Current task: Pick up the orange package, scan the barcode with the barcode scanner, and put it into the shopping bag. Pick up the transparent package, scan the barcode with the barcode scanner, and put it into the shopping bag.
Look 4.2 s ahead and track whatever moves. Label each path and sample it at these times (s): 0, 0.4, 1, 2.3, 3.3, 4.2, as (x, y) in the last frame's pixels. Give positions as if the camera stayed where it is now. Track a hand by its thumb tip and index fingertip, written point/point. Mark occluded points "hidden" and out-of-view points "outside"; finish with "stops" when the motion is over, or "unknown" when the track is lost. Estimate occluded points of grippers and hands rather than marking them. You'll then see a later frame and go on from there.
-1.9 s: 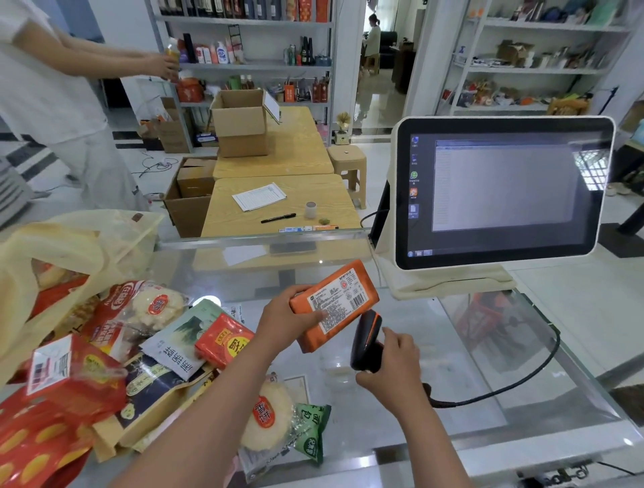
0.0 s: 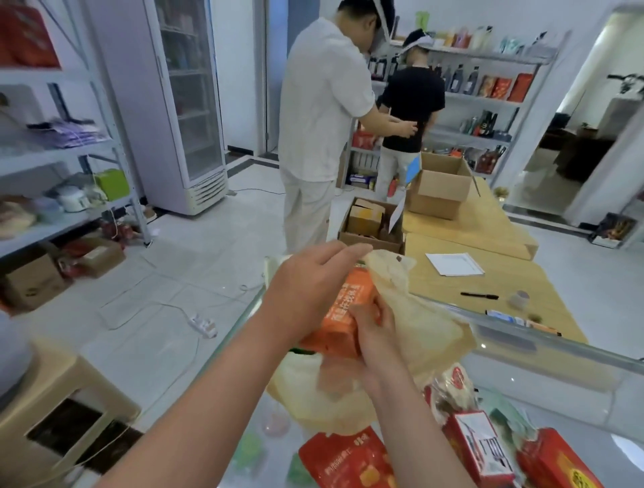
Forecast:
orange package: (344, 312) (350, 297) (359, 276) hidden hidden hidden
pale yellow shopping bag: (377, 347) (372, 345) (365, 342) (317, 299) stops
transparent rice cracker package: (453, 387) (453, 387) (453, 387) (451, 358) (575, 390) outside

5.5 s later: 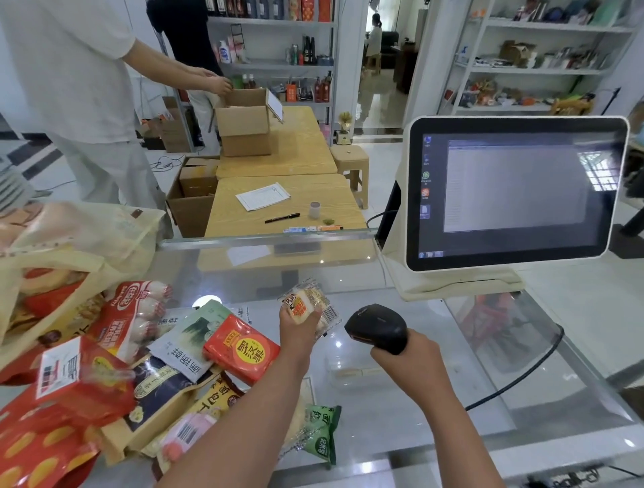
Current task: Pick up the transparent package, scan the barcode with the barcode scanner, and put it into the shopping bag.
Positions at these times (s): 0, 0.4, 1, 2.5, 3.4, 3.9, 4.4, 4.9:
black barcode scanner: (382, 332) (383, 331) (369, 337) (329, 350) stops
pale yellow shopping bag: (70, 272) (70, 272) (70, 272) (24, 301) (25, 291) outside outside outside
transparent rice cracker package: (310, 306) (309, 306) (311, 307) (85, 249) outside hidden hidden hidden
left hand: (320, 306)/(300, 299) (319, 306)/(300, 299) (322, 307)/(302, 299) (18, 321)/outside outside unknown
right hand: (379, 351)/(390, 358) (382, 350)/(392, 357) (367, 365)/(370, 343) (70, 251)/(81, 239) outside unknown

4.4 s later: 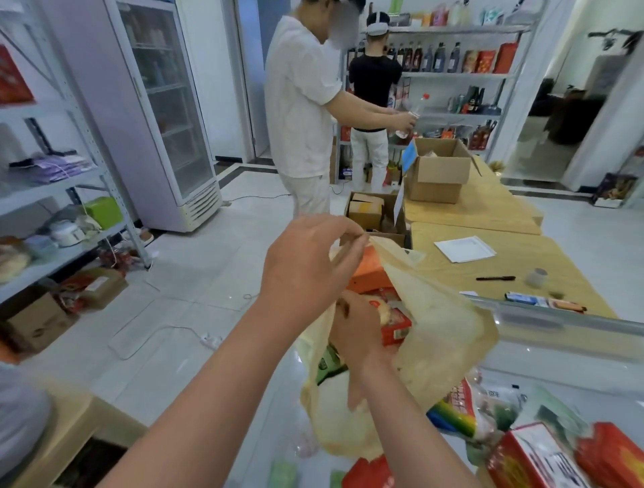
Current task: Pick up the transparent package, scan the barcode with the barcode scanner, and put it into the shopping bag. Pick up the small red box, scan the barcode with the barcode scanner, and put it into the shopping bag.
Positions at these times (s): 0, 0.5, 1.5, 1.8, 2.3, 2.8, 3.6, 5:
pale yellow shopping bag: (397, 337) (371, 342) (411, 348) stops
small red box with yellow oval: (614, 458) (614, 458) outside outside outside outside outside outside
left hand: (364, 233)/(365, 235) (480, 343)/(461, 339) outside outside outside outside outside outside
right hand: (342, 307)/(327, 313) (570, 348)/(546, 349) outside outside outside outside outside outside

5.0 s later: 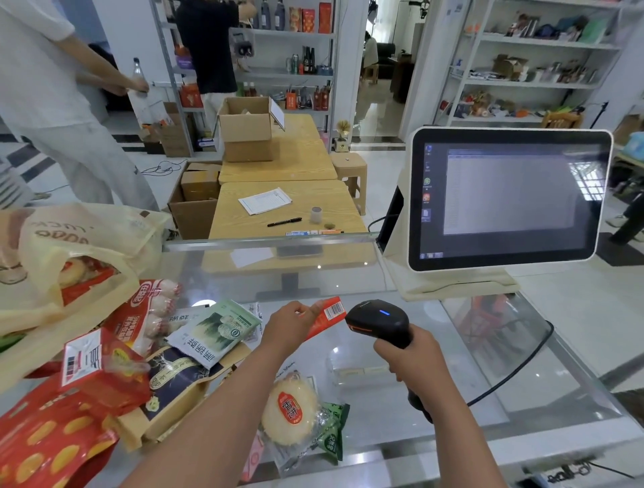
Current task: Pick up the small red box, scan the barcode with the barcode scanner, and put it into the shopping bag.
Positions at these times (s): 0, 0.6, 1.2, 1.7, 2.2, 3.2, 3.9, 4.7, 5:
black barcode scanner: (384, 327) (376, 339) (364, 324) (322, 349) stops
pale yellow shopping bag: (70, 277) (70, 277) (70, 277) (70, 277) (5, 292) outside outside outside outside
small red box with yellow oval: (322, 317) (325, 319) (320, 310) (246, 269) (93, 273) (61, 255) (90, 263) stops
flat pale green package: (213, 332) (213, 332) (213, 332) (213, 332) (213, 332) (213, 332) (213, 332) (201, 326) (217, 318)
left hand: (321, 297)/(309, 314) (325, 303)/(311, 317) (323, 297)/(302, 281) (228, 259)/(218, 232) outside outside outside (164, 250)/(158, 258) (183, 255)/(178, 262)
right hand: (380, 344)/(380, 342) (373, 362)/(375, 340) (353, 316)/(363, 312) (247, 263)/(244, 269) (79, 257)/(82, 263) (31, 245)/(51, 250) (38, 256)/(22, 246) (174, 358)/(199, 323) (202, 344)/(203, 347)

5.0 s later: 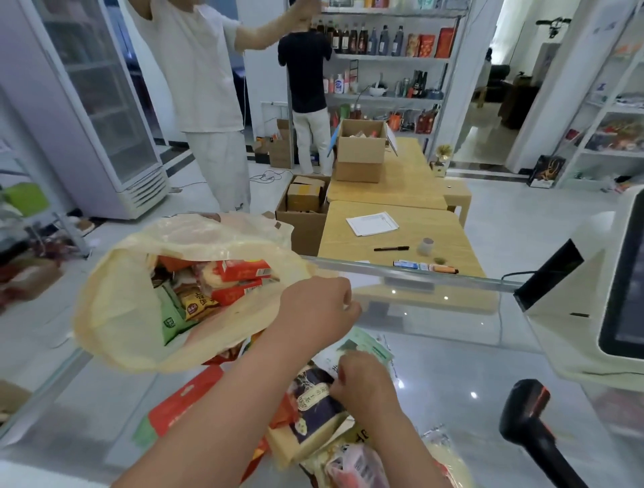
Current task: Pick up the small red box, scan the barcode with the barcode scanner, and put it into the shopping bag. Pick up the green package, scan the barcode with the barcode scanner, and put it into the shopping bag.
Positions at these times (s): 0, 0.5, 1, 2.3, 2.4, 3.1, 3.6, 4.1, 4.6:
black barcode scanner: (533, 428) (533, 428) (533, 428) (578, 439) (591, 443) (587, 447) (583, 446) (580, 441) (548, 443)
flat pale green package: (357, 350) (358, 314) (394, 281) (450, 371) (447, 369) (448, 371) stops
left hand: (358, 289)/(347, 293) (371, 304)/(375, 266) (396, 280)/(405, 271) (476, 375)/(467, 363) (471, 374)/(461, 362) (471, 375)/(462, 361) (470, 374)/(459, 359) (470, 374)/(459, 360) (470, 363)/(462, 359)
right hand: (344, 375)/(347, 380) (389, 282)/(386, 291) (417, 312)/(412, 305) (565, 457)/(577, 463) (579, 458)/(587, 467) (580, 466)/(582, 474) (579, 465)/(581, 475) (581, 464)/(583, 475) (548, 476)/(549, 463)

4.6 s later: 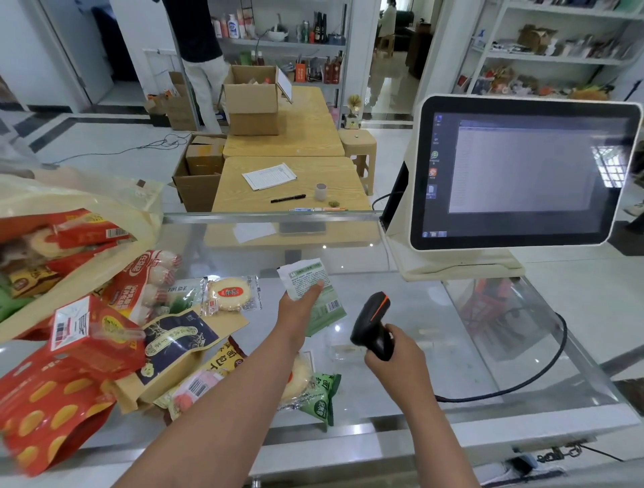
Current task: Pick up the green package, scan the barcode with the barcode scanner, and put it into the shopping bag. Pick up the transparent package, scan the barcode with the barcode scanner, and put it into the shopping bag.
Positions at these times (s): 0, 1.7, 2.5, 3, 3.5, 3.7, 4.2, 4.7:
pale yellow shopping bag: (70, 241) (93, 251) (58, 251) (33, 251) (34, 261) stops
flat pale green package: (312, 295) (33, 258) hidden hidden (95, 216) stops
transparent rice cracker package: (230, 294) (230, 294) (230, 294) (230, 294) (224, 291) (241, 260) (294, 239) (307, 251)
left hand: (321, 281)/(318, 280) outside unknown
right hand: (371, 354)/(373, 344) outside unknown

